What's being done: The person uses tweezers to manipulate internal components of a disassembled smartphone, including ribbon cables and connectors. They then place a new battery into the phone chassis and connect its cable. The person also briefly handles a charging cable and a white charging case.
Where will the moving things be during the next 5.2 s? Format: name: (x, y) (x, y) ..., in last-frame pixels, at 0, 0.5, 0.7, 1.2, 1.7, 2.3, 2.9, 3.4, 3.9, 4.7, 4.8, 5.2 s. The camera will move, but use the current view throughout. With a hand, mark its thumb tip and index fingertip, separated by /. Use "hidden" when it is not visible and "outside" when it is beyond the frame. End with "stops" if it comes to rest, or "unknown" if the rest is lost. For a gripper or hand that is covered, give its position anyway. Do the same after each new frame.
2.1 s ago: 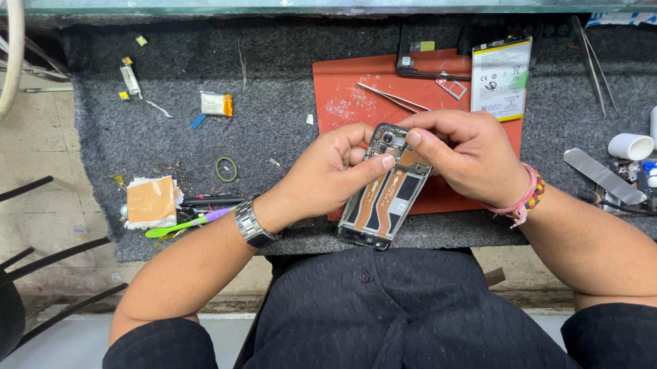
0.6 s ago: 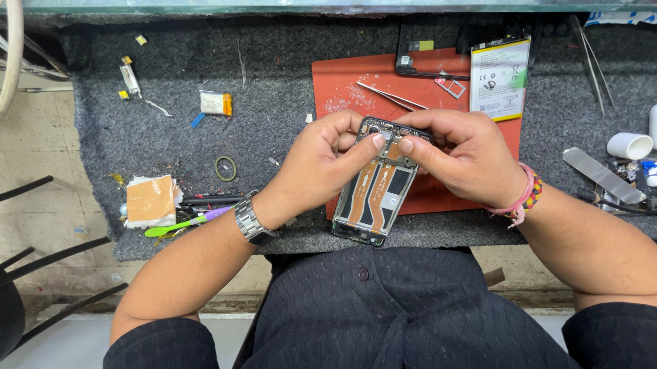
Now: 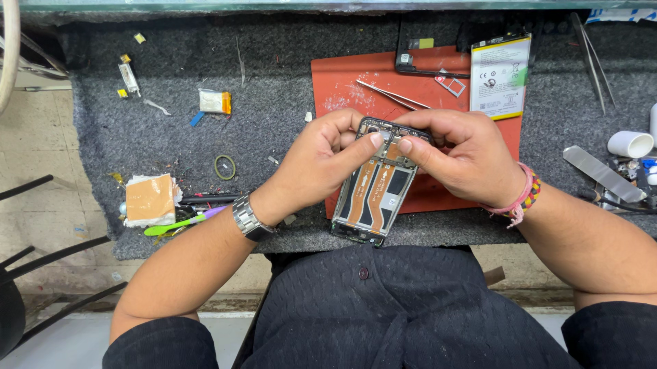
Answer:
opened smartphone chassis: (381, 181) (386, 179) (385, 179) (377, 171) (382, 174) (375, 165) (380, 168) (380, 169) (377, 169) (372, 160) stops
left hand: (377, 142)/(377, 144) (371, 154)/(385, 139) (383, 156)/(386, 140) (374, 141)/(371, 128) (383, 159)/(374, 146) (368, 138)/(362, 124) (375, 146)/(365, 135) (375, 147)/(364, 135) (374, 145)/(365, 132) (365, 134)/(357, 121) stops
right hand: (404, 146)/(393, 131) (409, 145)/(398, 128) (410, 145)/(399, 128) (436, 120)/(414, 113) (424, 133)/(414, 132) (420, 134)/(407, 135) (423, 138)/(415, 145) (421, 146)/(411, 144) (418, 146)/(406, 136) (413, 141)/(395, 110) stops

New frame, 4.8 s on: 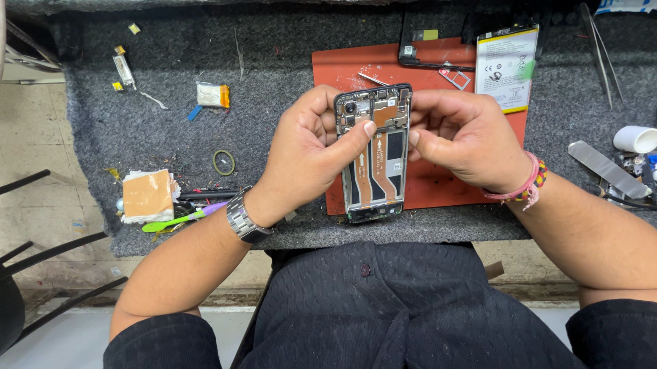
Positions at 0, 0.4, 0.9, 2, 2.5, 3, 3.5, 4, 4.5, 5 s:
opened smartphone chassis: (374, 154) (373, 151) (372, 150) (360, 141) (355, 133) (354, 129) (357, 131) (365, 136) (363, 139) (364, 154)
left hand: (367, 127)/(358, 114) (364, 126)/(357, 110) (363, 124)/(354, 109) (347, 112)/(337, 96) (339, 105)/(329, 87) (338, 101)/(328, 83) (343, 104)/(333, 86) (358, 118)/(340, 110) (349, 116)/(332, 111) (354, 121)/(384, 104)
right hand: (415, 137)/(395, 105) (413, 138)/(395, 104) (412, 147)/(394, 108) (407, 166)/(385, 135) (408, 171)/(382, 137) (408, 177)/(378, 147) (401, 170)/(376, 146) (382, 161)/(372, 126) (398, 145)/(376, 133) (399, 153)/(375, 149)

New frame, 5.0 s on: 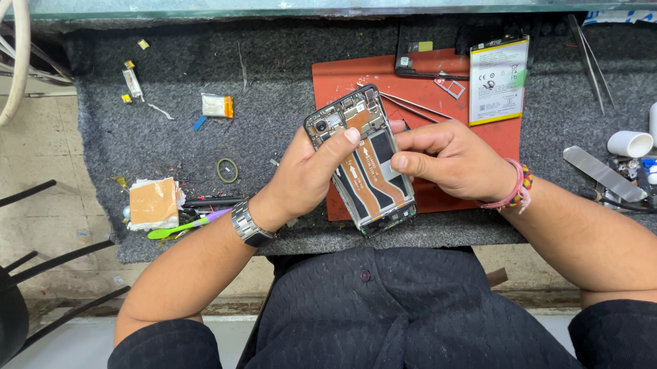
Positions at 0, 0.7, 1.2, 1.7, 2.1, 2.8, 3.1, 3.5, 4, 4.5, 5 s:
opened smartphone chassis: (363, 161) (353, 145) (352, 143) (350, 143) (351, 144) (351, 142) (355, 139) (362, 122) stops
phone battery with yellow edges: (498, 81) (489, 85) (490, 80) (486, 82) (477, 91) (449, 105) (453, 102) (453, 106) (453, 106) (450, 109) (447, 109)
left hand: (353, 129)/(382, 112) (339, 115)/(365, 101) (338, 113)/(365, 103) (340, 115)/(366, 103) (340, 116)/(366, 103) (342, 114)/(367, 100) (341, 110)/(366, 101) (346, 102)/(355, 109) (351, 105)/(356, 110) stops
right hand: (398, 160)/(375, 156) (454, 93)/(473, 62) (457, 95)/(484, 48) (468, 91)/(481, 58) (461, 99)/(472, 70) (436, 129)/(435, 58) (436, 130)/(448, 48) (437, 120)/(446, 54) (437, 118)/(446, 55) (435, 122)/(443, 60) (435, 124)/(441, 62)

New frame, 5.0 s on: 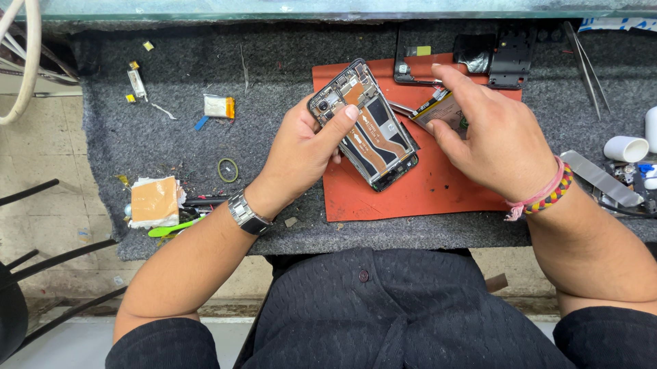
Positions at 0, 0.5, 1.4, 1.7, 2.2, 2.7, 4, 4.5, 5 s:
phone battery with yellow edges: (446, 113) (445, 112) (448, 110) (454, 103) (424, 131) (402, 145) (384, 147) stops
left hand: (353, 111)/(355, 115) (353, 111)/(355, 115) (355, 113)/(356, 119) (355, 113)/(357, 119) (356, 114)/(363, 108) (359, 117)/(365, 108) (360, 121)/(369, 110) (358, 122)/(365, 106) (371, 141)/(367, 103)
right hand: (434, 127)/(440, 66) (436, 126)/(440, 66) (446, 110)/(446, 67) (459, 96)/(463, 56) (445, 116)/(438, 86) (416, 138)/(409, 109) (415, 143)/(406, 107) (409, 143)/(401, 113) (405, 145)/(403, 120)

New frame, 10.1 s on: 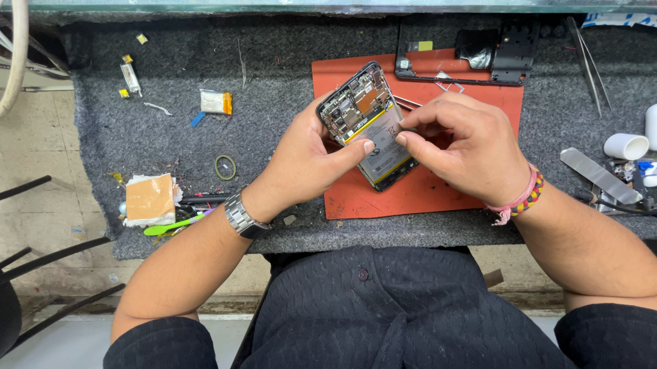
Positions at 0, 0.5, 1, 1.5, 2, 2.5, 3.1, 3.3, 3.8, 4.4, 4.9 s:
opened smartphone chassis: (369, 127) (375, 137) (374, 143) (372, 147) (375, 155) (380, 168) (381, 170) (381, 168) (381, 147) (356, 138) (362, 157)
phone battery with yellow edges: (381, 147) (386, 156) (385, 166) (382, 168) (384, 175) (391, 186) (391, 189) (390, 187) (391, 173) (359, 156) (356, 175)
left hand: (371, 146)/(369, 102) (377, 159)/(379, 112) (373, 143)/(374, 113) (368, 139)/(373, 123) (376, 153)/(378, 131) (384, 174)/(391, 149) (385, 178)/(392, 150) (384, 173)/(388, 148) (382, 162)/(379, 109) (352, 120)/(343, 91) (366, 135)/(365, 115)
right hand: (405, 141)/(409, 126) (401, 140)/(394, 114) (400, 151)/(393, 128) (403, 161)/(396, 133) (396, 162)/(400, 140) (402, 174)/(409, 162) (399, 179)/(412, 170) (399, 175)/(409, 166) (401, 150)/(402, 137) (442, 81)/(449, 81) (456, 69)/(462, 69)

